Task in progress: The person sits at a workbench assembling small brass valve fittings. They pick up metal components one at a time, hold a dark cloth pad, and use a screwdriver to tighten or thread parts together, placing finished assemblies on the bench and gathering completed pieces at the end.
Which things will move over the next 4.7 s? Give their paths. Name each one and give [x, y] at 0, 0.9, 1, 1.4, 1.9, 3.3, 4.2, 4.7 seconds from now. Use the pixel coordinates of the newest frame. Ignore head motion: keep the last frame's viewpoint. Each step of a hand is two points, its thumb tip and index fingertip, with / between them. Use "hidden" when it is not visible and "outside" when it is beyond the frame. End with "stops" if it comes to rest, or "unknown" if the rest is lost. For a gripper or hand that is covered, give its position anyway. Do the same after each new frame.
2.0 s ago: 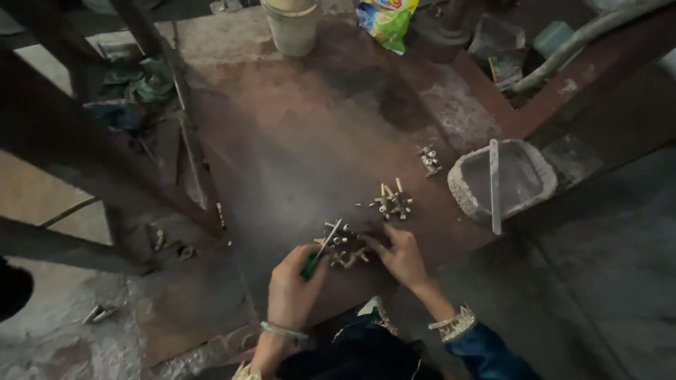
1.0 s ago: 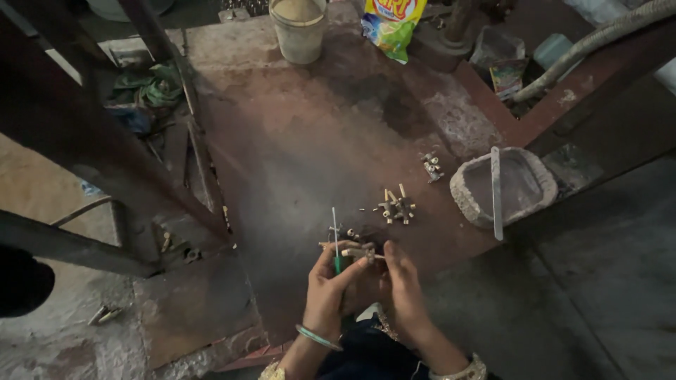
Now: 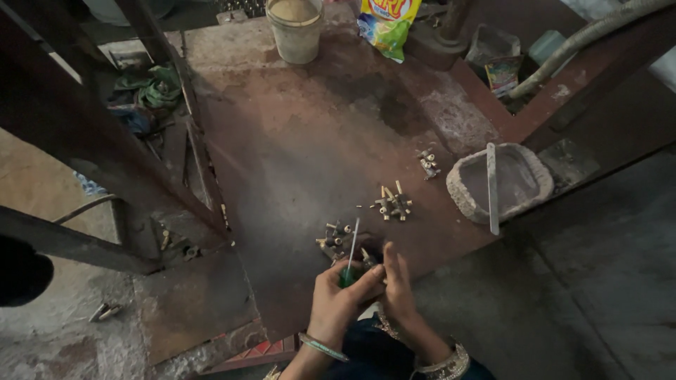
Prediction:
green-handled screwdriver: [350, 264] [352, 274] [353, 274] [365, 268] [358, 271] stops
brass valve fitting: [371, 262] [392, 253] [391, 253] [391, 247] [391, 243] stops
left hand: [376, 267]/[376, 269] [339, 298]/[355, 266] [340, 299]/[354, 266] [348, 300]/[352, 266] [347, 289]/[341, 268] [343, 285]/[337, 275] [349, 290]/[336, 275] [351, 289]/[337, 277]
right hand: [393, 250]/[372, 266] [410, 227]/[369, 236] [409, 226]/[366, 237] [411, 225]/[370, 232] [409, 216]/[385, 211] stops

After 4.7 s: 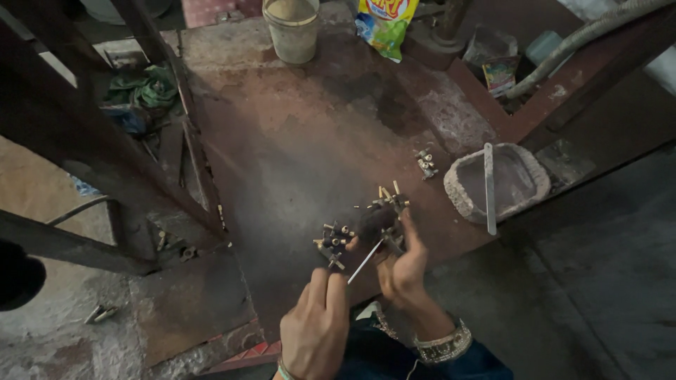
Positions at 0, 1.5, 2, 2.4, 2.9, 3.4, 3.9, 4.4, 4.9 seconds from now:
green-handled screwdriver: [357, 271] [316, 252] [357, 267] [357, 272] [325, 271] [311, 261] [331, 274] [338, 268] [352, 276]
brass valve fitting: [392, 241] [413, 179] [413, 215] stops
brass valve fitting: [333, 259] [333, 259] [339, 253] [339, 261] [338, 274] [352, 256] [371, 276] [383, 265] [382, 260]
left hand: [351, 291]/[337, 279] [320, 266]/[306, 273] [331, 277]/[345, 254] [331, 280]/[337, 262] [342, 278]/[346, 265] [341, 259]/[338, 244] [357, 274]/[362, 274] [362, 275]/[352, 266] [326, 315]/[346, 273]
right hand: [411, 214]/[384, 209] [433, 171]/[418, 181] [436, 190]/[444, 189] [377, 251]/[378, 250] [389, 253]/[392, 240] [370, 262]/[352, 256] [395, 252]/[354, 259] [419, 235]/[371, 227] [420, 229]/[390, 226]

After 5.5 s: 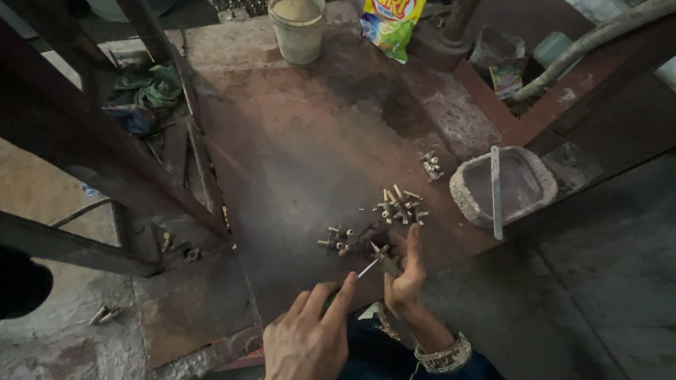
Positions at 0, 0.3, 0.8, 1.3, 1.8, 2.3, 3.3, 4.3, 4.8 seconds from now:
green-handled screwdriver: [359, 275] [355, 290] [353, 288] [357, 286] [359, 284] [351, 285] [351, 286] stops
left hand: [338, 308]/[352, 272] [342, 307]/[351, 274] [342, 312]/[345, 290] [350, 300]/[344, 274] [351, 306]/[348, 284] [340, 306]/[347, 289] [335, 310]/[344, 283] [341, 305]/[340, 279] [349, 305]/[338, 282]
right hand: [387, 256]/[412, 227] [369, 270]/[414, 228] [379, 258]/[415, 224] [378, 263]/[413, 228] [410, 234]/[408, 214] [412, 230]/[389, 227] [409, 228]/[389, 220] [410, 228]/[375, 231] [385, 246]/[401, 219]

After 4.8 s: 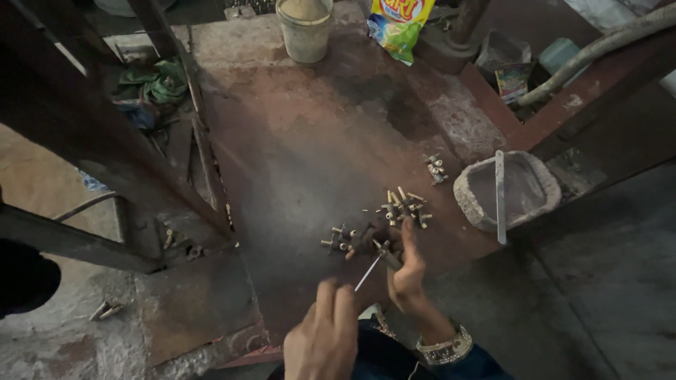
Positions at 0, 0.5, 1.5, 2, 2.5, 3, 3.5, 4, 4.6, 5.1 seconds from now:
left hand: [351, 304]/[340, 281] [353, 300]/[343, 286] [355, 298]/[344, 284] [357, 295]/[344, 292] [353, 291]/[350, 278] [358, 293]/[347, 285] [354, 301]/[344, 284] [354, 295]/[343, 288] [354, 294]/[343, 276] [364, 282]/[346, 272]
right hand: [387, 246]/[403, 218] [409, 232]/[393, 224] [397, 246]/[416, 216] [401, 244]/[417, 216] [395, 248]/[414, 218] [399, 241]/[416, 216] [390, 246]/[413, 215] [397, 241]/[414, 210] stops

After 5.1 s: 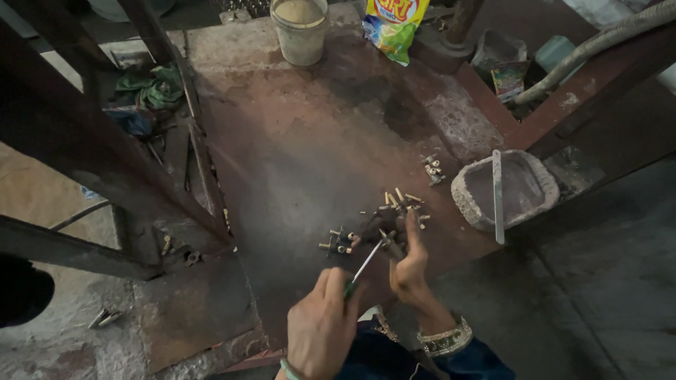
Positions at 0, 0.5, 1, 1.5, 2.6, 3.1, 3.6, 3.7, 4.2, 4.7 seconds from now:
green-handled screwdriver: [356, 277] [320, 245] [356, 246] [335, 259] [369, 282] [367, 281] [367, 281] [361, 286] stops
brass valve fitting: [392, 246] [433, 187] [423, 199] stops
brass valve fitting: [335, 248] [335, 248] [342, 243] [363, 263] [399, 262] [398, 264] [395, 265] [396, 265] [395, 264] [399, 260]
left hand: [362, 284]/[344, 274] [324, 257]/[317, 259] [342, 258]/[343, 244] [350, 264]/[352, 254] [350, 311]/[361, 282] [353, 306]/[358, 278] [354, 303]/[356, 279] [356, 304]/[355, 280] [355, 306]/[348, 293] [357, 304]/[350, 291]
right hand: [393, 243]/[409, 213] [451, 180]/[433, 187] [446, 206]/[439, 223] [369, 266]/[364, 257] [431, 230]/[381, 236] [397, 260]/[425, 228] [396, 261]/[418, 228] [396, 257]/[419, 226] [397, 255]/[416, 226] [406, 248]/[413, 225]

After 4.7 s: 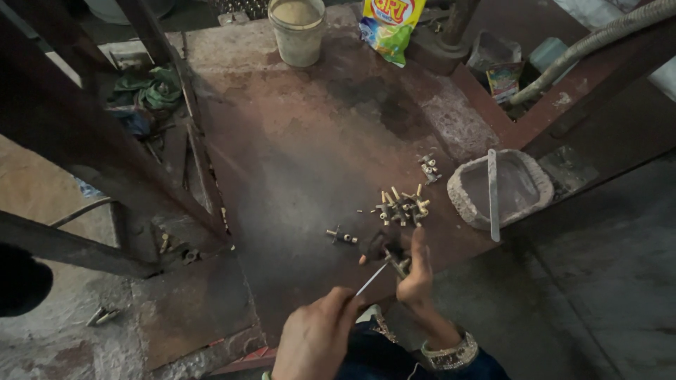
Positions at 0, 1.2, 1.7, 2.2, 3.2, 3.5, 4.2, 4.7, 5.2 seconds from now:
green-handled screwdriver: [359, 291] [356, 292] [358, 286] [357, 288] [356, 288] [354, 290] [338, 273] [336, 273] [361, 237]
brass valve fitting: [397, 263] [400, 259] [399, 259] [398, 258] [395, 261] [399, 257] [442, 201] [425, 199] hidden
left hand: [355, 304]/[349, 292] [358, 299]/[341, 281] [356, 295]/[338, 292] [354, 296]/[336, 298] [349, 293]/[338, 286] [358, 297]/[345, 287] [336, 286]/[328, 274] [332, 283]/[324, 280] [344, 249]/[350, 236]
right hand: [404, 251]/[411, 229] [400, 256]/[422, 225] [401, 250]/[423, 225] [400, 249]/[421, 226] [393, 257]/[419, 227] [398, 248]/[420, 219] [466, 185]/[447, 180] [433, 187]/[439, 172] [427, 189]/[417, 197]

